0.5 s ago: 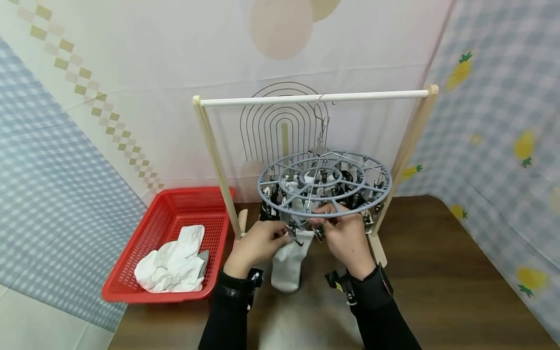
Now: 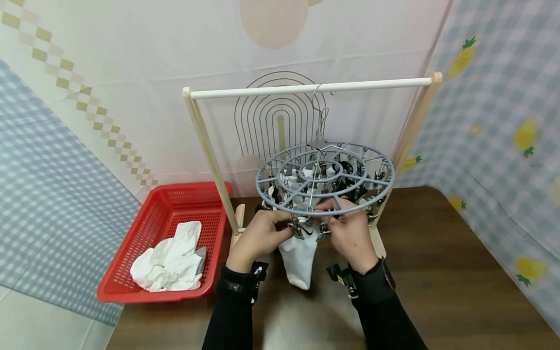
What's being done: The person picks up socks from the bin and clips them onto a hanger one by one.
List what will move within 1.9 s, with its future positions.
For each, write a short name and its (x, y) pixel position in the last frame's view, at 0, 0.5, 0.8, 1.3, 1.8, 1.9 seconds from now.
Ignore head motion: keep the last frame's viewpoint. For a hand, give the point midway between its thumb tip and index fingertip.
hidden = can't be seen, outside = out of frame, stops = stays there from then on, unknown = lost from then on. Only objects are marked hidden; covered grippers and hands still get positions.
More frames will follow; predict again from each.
white sock with black logo: (299, 256) (296, 251) (297, 247) (304, 236) stops
left hand: (294, 229) (295, 224) (296, 221) (274, 216) (278, 204) (278, 204)
right hand: (318, 211) (317, 211) (325, 210) (363, 207) (361, 207) (358, 209)

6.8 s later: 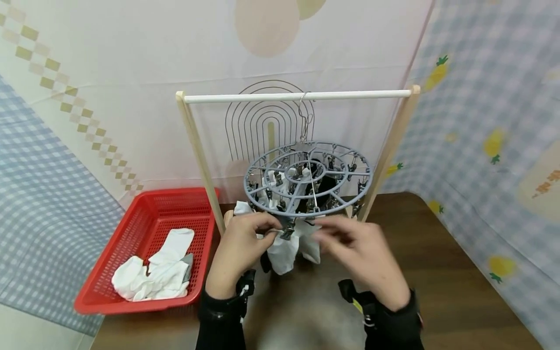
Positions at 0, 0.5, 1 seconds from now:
white sock: (283, 252) (270, 247) (268, 244)
left hand: (281, 229) (260, 226) (284, 217)
right hand: (319, 221) (354, 201) (337, 209)

